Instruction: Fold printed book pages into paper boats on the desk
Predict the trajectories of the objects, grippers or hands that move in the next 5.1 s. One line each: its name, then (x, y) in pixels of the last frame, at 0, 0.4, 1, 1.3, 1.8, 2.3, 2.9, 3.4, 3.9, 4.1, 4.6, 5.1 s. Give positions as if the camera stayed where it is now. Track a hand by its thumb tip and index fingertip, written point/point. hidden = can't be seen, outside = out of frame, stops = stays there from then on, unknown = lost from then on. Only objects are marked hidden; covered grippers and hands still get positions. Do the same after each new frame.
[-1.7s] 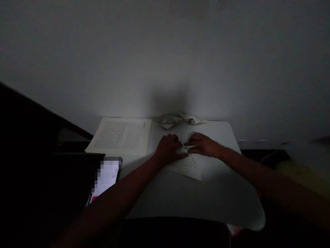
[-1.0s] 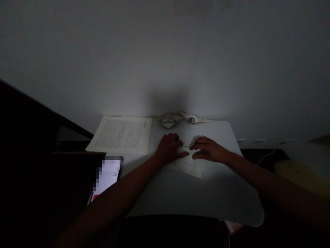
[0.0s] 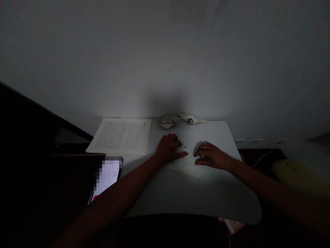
partly folded printed book page: (186, 159) (186, 159) (181, 159) (181, 160) (180, 159) (178, 159) (180, 161) stops
left hand: (187, 155)/(181, 145) (187, 155)/(181, 145) (187, 154)/(181, 145) (183, 150)/(182, 144) (178, 148)/(178, 147) (182, 142)/(178, 141) (182, 146)/(177, 143) (181, 146)/(177, 144) (179, 146)/(175, 143) (179, 146)/(174, 144) (176, 151)/(172, 147) (174, 155)/(170, 150)
right hand: (197, 165)/(195, 159) (202, 171)/(199, 159) (179, 160)/(182, 140) (179, 160)/(182, 142) (180, 160)/(182, 142) (181, 160)/(184, 140) (183, 161)/(185, 139) (182, 158)/(181, 148) (180, 158)/(177, 151) stops

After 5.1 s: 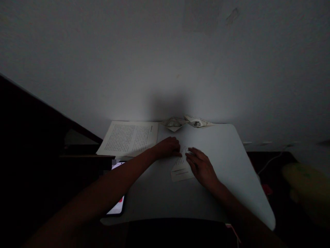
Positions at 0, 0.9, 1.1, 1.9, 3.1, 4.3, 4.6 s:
left hand: (182, 158)/(177, 153) (180, 160)/(184, 152) (180, 160)/(183, 151) (179, 164)/(181, 156) (172, 167)/(179, 167) (186, 186)/(186, 171) (185, 184)/(185, 173)
right hand: (189, 160)/(185, 155) (187, 156)/(182, 146) (188, 156)/(182, 146) (190, 157)/(183, 147) (194, 163)/(190, 158) (195, 183)/(190, 170) (195, 183)/(190, 171)

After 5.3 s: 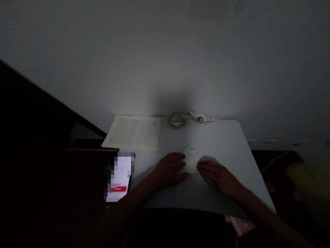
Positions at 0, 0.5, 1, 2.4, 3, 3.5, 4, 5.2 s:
left hand: (186, 175)/(186, 167) (183, 175)/(185, 168) (182, 173)/(183, 168) (176, 166)/(174, 164) (174, 161)/(172, 164) (174, 159)/(171, 162) stops
right hand: (203, 175)/(195, 170) (201, 175)/(197, 174) (202, 176)/(196, 172) (202, 167)/(203, 167) (201, 165)/(201, 164) (199, 162)/(201, 162) (198, 161)/(201, 161) (198, 159)/(201, 160)

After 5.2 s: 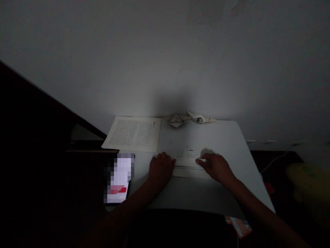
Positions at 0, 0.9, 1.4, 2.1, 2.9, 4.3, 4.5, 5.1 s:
left hand: (174, 160)/(169, 163) (173, 160)/(169, 162) (174, 160)/(169, 162) (174, 160)/(169, 163) (174, 160)/(169, 162) (184, 167)/(178, 157) (184, 165)/(178, 157) (174, 164)/(169, 157)
right hand: (197, 160)/(200, 161) (197, 159)/(200, 161) (198, 163)/(188, 159) (191, 162)/(192, 165) (189, 166)/(191, 166) stops

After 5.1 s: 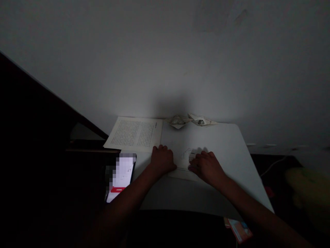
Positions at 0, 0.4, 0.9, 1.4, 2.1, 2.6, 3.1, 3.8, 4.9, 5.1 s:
partly folded printed book page: (187, 165) (187, 166) (189, 167) (191, 167) (194, 164) (195, 165) (195, 167) (190, 163) stops
left hand: (176, 165)/(171, 158) (164, 163)/(163, 159) (199, 159)/(188, 168) (197, 160)/(188, 169) (198, 160)/(189, 170) (194, 156)/(191, 171) (189, 148)/(182, 159) (189, 181)/(192, 168) (190, 177)/(190, 160) (188, 169)/(190, 155)
right hand: (191, 168)/(193, 167) (191, 168)/(193, 167) (190, 164)/(196, 164) (194, 167)/(193, 164) (210, 169)/(205, 158) (213, 170)/(210, 157) (204, 170)/(203, 163) (197, 180)/(193, 168) (195, 173)/(192, 164) (194, 169)/(191, 162)

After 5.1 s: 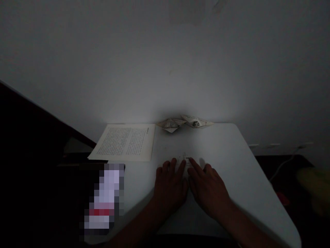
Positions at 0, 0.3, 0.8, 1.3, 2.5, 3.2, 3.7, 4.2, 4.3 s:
partly folded printed book page: (186, 171) (186, 171) (183, 169) (182, 169) (186, 159) (184, 160) (183, 159) stops
left hand: (184, 179)/(185, 162) (183, 169)/(185, 154) (178, 163)/(176, 153) (183, 178)/(176, 155) (173, 167)/(175, 163) (176, 167)/(175, 168) (174, 165)/(175, 161) (172, 165)/(170, 165) (171, 164)/(170, 165)
right hand: (192, 179)/(188, 171) (189, 172)/(185, 167) (187, 160)/(185, 148) (181, 163)/(177, 152) (193, 175)/(189, 166) (189, 172)/(184, 164) (187, 170)/(184, 165) (180, 167)/(180, 165) (180, 168)/(180, 165)

